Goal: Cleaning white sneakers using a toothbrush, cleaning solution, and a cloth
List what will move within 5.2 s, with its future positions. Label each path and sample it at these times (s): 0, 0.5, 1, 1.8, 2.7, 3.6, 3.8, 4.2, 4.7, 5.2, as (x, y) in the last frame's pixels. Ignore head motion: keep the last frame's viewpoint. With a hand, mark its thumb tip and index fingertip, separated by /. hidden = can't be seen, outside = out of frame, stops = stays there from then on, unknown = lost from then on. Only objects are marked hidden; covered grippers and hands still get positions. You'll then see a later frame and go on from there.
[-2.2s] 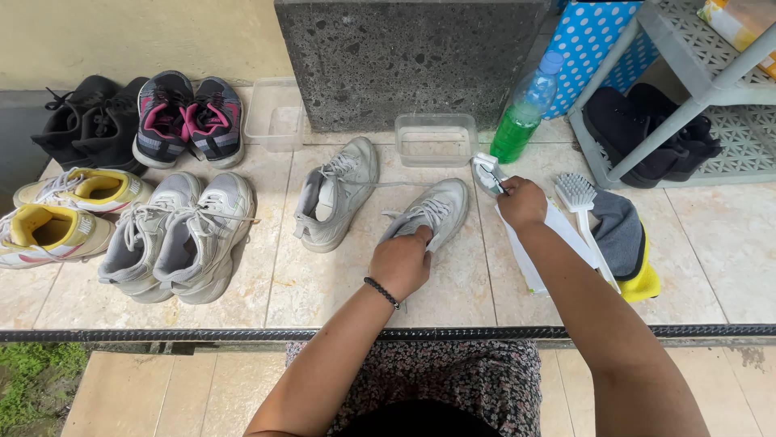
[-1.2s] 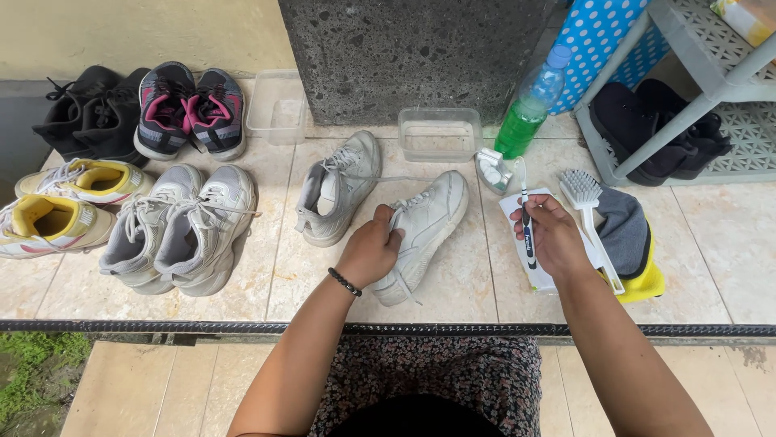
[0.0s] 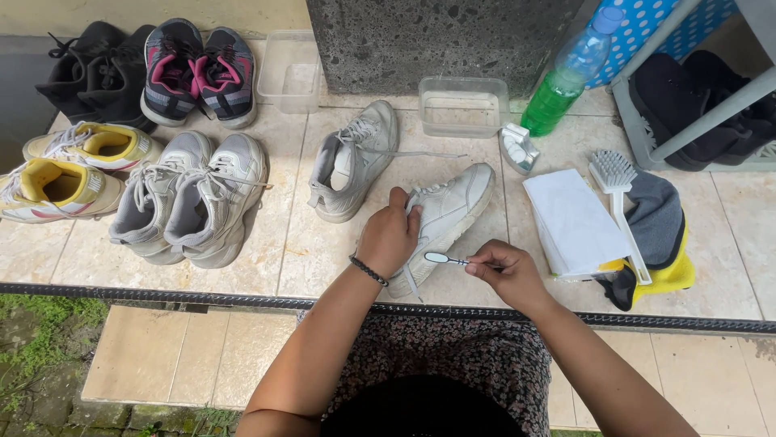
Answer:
black and white toothbrush: (467, 262) (489, 234) (458, 271) (480, 244) (457, 275) (500, 209) (464, 256) (491, 234) (499, 241) (488, 251)
left hand: (417, 208)/(407, 207) (412, 206)/(404, 205) (410, 207)/(402, 206) (412, 210)/(404, 211) (410, 206)/(403, 208) (414, 208)/(409, 208) (410, 207)/(405, 208) (420, 212)/(415, 212) (443, 228)/(428, 198) (455, 213)/(446, 180)
right hand: (466, 267)/(469, 260) (490, 238)/(492, 237) (457, 273)/(459, 269) (483, 247)/(483, 248) (457, 276)/(458, 278) (504, 213)/(504, 212) (466, 260)/(469, 260) (494, 240)/(495, 241) (498, 231)/(497, 226) (488, 255)/(489, 238)

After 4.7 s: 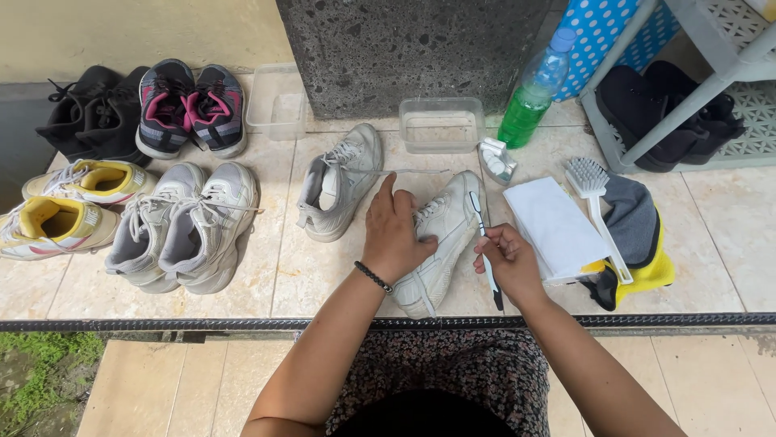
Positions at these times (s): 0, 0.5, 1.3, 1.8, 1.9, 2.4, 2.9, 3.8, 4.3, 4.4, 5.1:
white sneaker: (438, 243) (436, 249) (438, 249) (438, 250) (433, 250) (431, 254) (433, 254) (422, 251) (427, 252) stops
black and white toothbrush: (486, 250) (475, 260) (469, 217) (469, 218) (470, 230) (464, 218) (468, 224) (472, 270) (469, 226) (474, 246) (469, 275)
left hand: (429, 240)/(413, 211) (440, 225)/(430, 194) (442, 231)/(427, 198) (440, 234)/(426, 203) (436, 237)/(419, 204) (456, 257)/(421, 203) (463, 264)/(427, 194) (450, 261)/(416, 189) (433, 219)/(424, 190) stops
right hand: (484, 240)/(483, 236) (475, 264)/(476, 248) (468, 214)/(464, 200) (467, 217)/(464, 204) (467, 230)/(464, 216) (462, 216)/(457, 202) (464, 223)/(461, 208) (470, 276)/(467, 258) (465, 227)/(461, 211) (469, 251)/(466, 235) (468, 280)/(464, 265)

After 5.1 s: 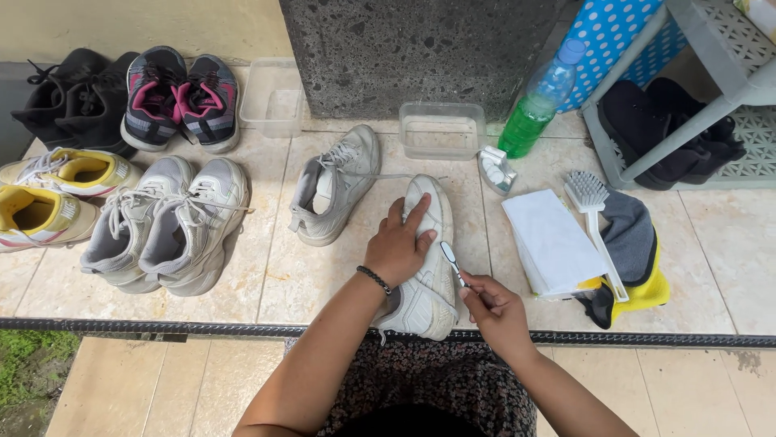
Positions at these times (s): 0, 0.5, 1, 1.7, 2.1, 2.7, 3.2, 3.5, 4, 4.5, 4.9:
black and white toothbrush: (464, 285) (464, 259) (468, 235) (471, 273) (520, 192) (517, 193) (494, 239) (477, 262) (472, 221) (469, 260) (469, 280)
right hand: (464, 291)/(460, 275) (459, 267)/(455, 252) (464, 239)/(457, 227) (467, 282)/(464, 267) (514, 191)/(512, 181) (515, 180)/(513, 174) (489, 231)/(485, 211) (475, 268)/(471, 250) (470, 224)/(465, 210) (465, 264)/(462, 248) (468, 286)/(463, 270)

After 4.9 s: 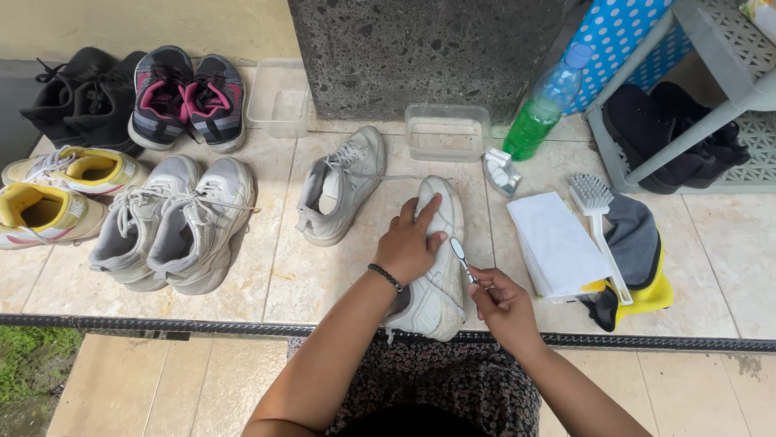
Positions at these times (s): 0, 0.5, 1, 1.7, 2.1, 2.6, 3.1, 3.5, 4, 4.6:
black and white toothbrush: (473, 282) (476, 279) (476, 269) (479, 266) (478, 258) (480, 238) (477, 224) (475, 229) (484, 245) (478, 219)
right hand: (471, 288)/(466, 272) (474, 284)/(469, 269) (473, 274)/(468, 260) (475, 270)/(470, 256) (476, 263)/(470, 248) (479, 240)/(472, 225) (476, 226)/(470, 212) (473, 230)/(467, 218) (480, 246)/(474, 232) (476, 221)/(466, 207)

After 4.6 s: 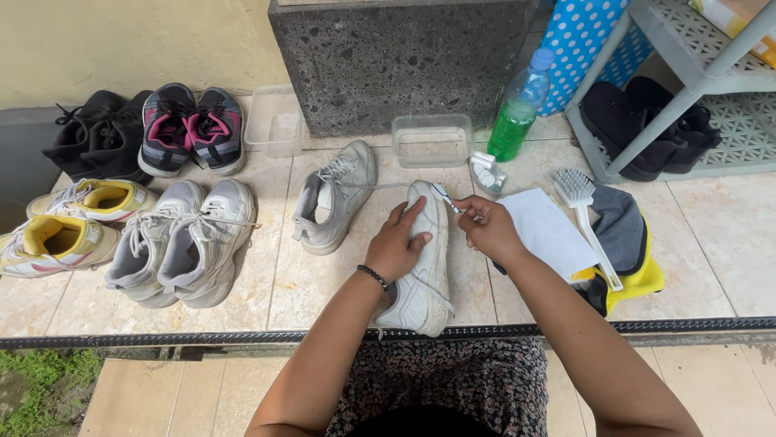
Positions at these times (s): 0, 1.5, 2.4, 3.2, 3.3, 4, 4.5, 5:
white sneaker: (422, 261) (407, 235) (413, 246) (412, 247) (408, 248) stops
black and white toothbrush: (466, 216) (506, 210) (517, 184) (507, 251) (523, 238) (511, 246) (517, 240) (515, 242)
left hand: (427, 235)/(421, 199) (436, 262)/(452, 198) (435, 279)/(460, 227) (431, 279)/(457, 229) (427, 281)/(455, 232) stops
right hand: (463, 219)/(453, 206) (484, 223)/(503, 217) (523, 198)/(517, 185) (509, 243)/(513, 245) (521, 231)/(527, 233) (509, 240)/(518, 240) (514, 241)/(535, 232) (513, 241)/(535, 234)

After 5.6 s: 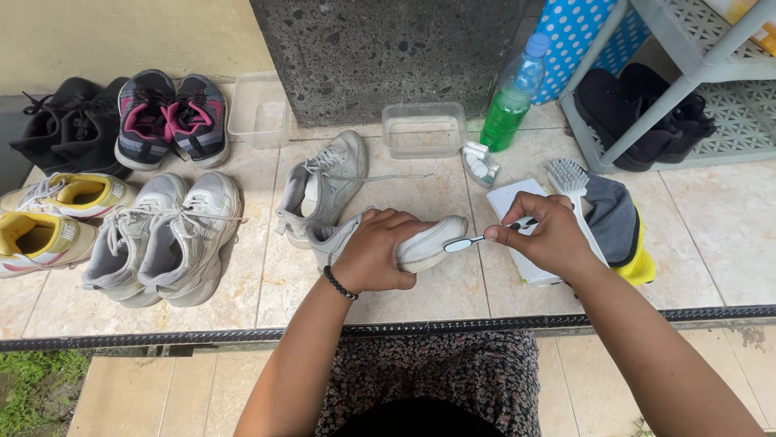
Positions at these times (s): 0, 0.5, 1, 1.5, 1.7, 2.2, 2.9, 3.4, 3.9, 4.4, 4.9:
black and white toothbrush: (490, 234) (493, 229) (484, 230) (477, 235) (466, 246) (473, 239) (489, 229) (492, 227) (476, 243) (470, 246) (468, 249)
right hand: (489, 235)/(509, 227) (492, 229)/(515, 220) (481, 230)/(503, 221) (474, 237)/(497, 229) (457, 250)/(478, 244) (462, 244)/(483, 239) (486, 225)/(505, 226) (484, 224)/(503, 224) (462, 247)/(485, 243) (453, 249)/(476, 244) (449, 255)/(473, 248)

